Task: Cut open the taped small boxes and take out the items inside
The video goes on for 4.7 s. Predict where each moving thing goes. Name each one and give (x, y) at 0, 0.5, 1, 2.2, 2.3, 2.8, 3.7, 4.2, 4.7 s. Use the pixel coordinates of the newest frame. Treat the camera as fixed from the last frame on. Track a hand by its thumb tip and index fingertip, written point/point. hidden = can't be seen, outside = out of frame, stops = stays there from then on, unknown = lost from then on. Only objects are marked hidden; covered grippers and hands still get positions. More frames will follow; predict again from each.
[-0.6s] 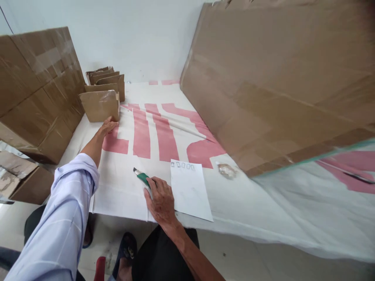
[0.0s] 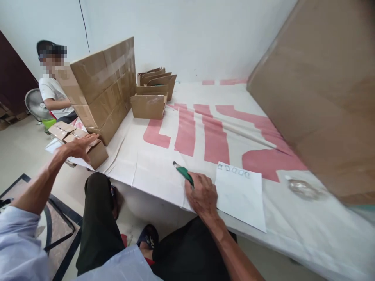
small taped cardboard box with printed text: (88, 149) (111, 149) (142, 163) (150, 181) (150, 180) (139, 173) (141, 171) (143, 173) (149, 175)
green utility knife: (184, 173) (187, 169) (194, 179) (155, 171) (152, 169) (211, 164) hidden hidden hidden
left hand: (92, 163)/(101, 138) (121, 156)/(125, 134) (131, 164)/(129, 132) (134, 192)/(129, 166) (134, 191)/(129, 166) (126, 185)/(121, 159) (128, 188)/(121, 150) (128, 188)/(122, 151) (133, 192)/(126, 153)
right hand: (188, 181)/(186, 174) (217, 174)/(191, 174) (216, 188)/(213, 203) (157, 170)/(160, 173) (156, 169)/(160, 172) (207, 162)/(215, 167) (158, 181)/(155, 174) (157, 182)/(154, 183) (150, 174)/(150, 175)

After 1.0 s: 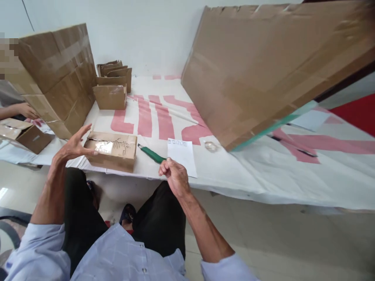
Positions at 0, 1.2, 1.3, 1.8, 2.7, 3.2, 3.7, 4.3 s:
small taped cardboard box with printed text: (111, 151) (120, 163) (119, 163) (110, 159) (111, 156) (113, 158) (118, 159) (121, 158)
green utility knife: (152, 155) (116, 154) (114, 153) (157, 139) hidden hidden hidden hidden
purple tissue pack: hidden hidden hidden hidden hidden (112, 160) (115, 161) (121, 152)
left hand: (101, 154)/(95, 124) (108, 177)/(100, 156) (108, 177)/(100, 156) (100, 174)/(91, 151) (101, 176)/(90, 143) (102, 177)/(91, 144) (107, 179)/(95, 145) (107, 176)/(96, 142)
right hand: (166, 157)/(166, 169) (123, 152)/(127, 155) (122, 151)/(126, 154) (157, 138)/(163, 142) (126, 162)/(123, 157) (126, 163)/(123, 165) (120, 160)/(121, 162) (125, 141)/(126, 146)

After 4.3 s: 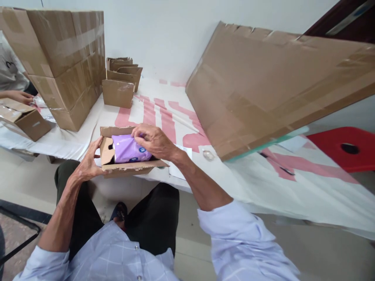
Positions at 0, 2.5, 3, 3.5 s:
small taped cardboard box with printed text: (129, 155) (133, 144) (138, 150) (130, 159)
purple tissue pack: (131, 148) (234, 150) (216, 139) (127, 111)
left hand: (111, 171)/(103, 135) (107, 161)/(99, 127) (114, 168)/(101, 132) (108, 175)/(96, 139)
right hand: (136, 138)/(137, 143) (245, 155)/(244, 155) (228, 145)/(224, 143) (142, 108)/(143, 106)

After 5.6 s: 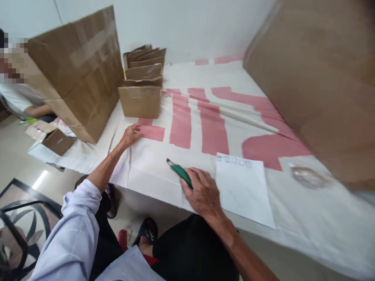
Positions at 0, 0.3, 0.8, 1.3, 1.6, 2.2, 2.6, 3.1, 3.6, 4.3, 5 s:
small taped cardboard box: (50, 137) (50, 137) (60, 141) (71, 144) (75, 149) (91, 154) (129, 165) (149, 174) (145, 177) (144, 179) (141, 180)
green utility knife: (181, 173) (179, 175) (179, 171) (181, 168) (179, 174) (179, 175) (178, 176) (187, 172) (202, 167) hidden hidden
small white sticker: hidden hidden hidden hidden hidden hidden hidden (113, 175) (108, 182) (121, 184) (133, 183)
left hand: (143, 134)/(141, 128) (103, 151)/(101, 143) unknown
right hand: (183, 177)/(182, 169) (182, 180)/(181, 172) (181, 175)/(178, 167) (182, 173)/(180, 166) (182, 177)/(181, 170) (183, 179)/(180, 172) (183, 179)/(181, 171) (191, 182)/(185, 175) (210, 171)/(205, 164) (154, 185)/(145, 176) (135, 185)/(132, 180)

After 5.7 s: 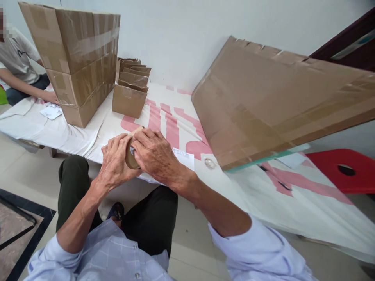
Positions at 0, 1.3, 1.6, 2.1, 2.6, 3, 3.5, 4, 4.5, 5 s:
left hand: (140, 166)/(135, 137) (141, 165)/(135, 136) (140, 165)/(133, 136) (138, 163)/(133, 137) (142, 166)/(134, 136) (141, 166)/(133, 136) (143, 167)/(134, 137) (145, 165)/(135, 138) (146, 165)/(136, 139) (144, 166)/(130, 131)

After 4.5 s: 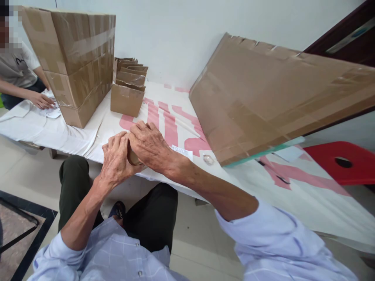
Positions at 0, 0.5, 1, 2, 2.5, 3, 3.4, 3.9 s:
small taped cardboard box: (134, 151) (134, 149) (134, 149) (138, 147) (139, 148) (140, 148) stops
small white sticker: hidden (132, 147) (132, 147) (138, 146) (139, 147) (140, 145) stops
left hand: (144, 162)/(134, 138) (143, 163)/(128, 130) (143, 165)/(127, 129) (144, 164)/(133, 128) (142, 161)/(134, 130) (145, 165)/(137, 130) stops
right hand: (135, 142)/(129, 142) (135, 141)/(129, 143) (135, 141)/(130, 144) (142, 141)/(137, 143) (144, 144)/(137, 144) (144, 141)/(138, 142) (147, 140)/(138, 141) (144, 139)/(141, 143)

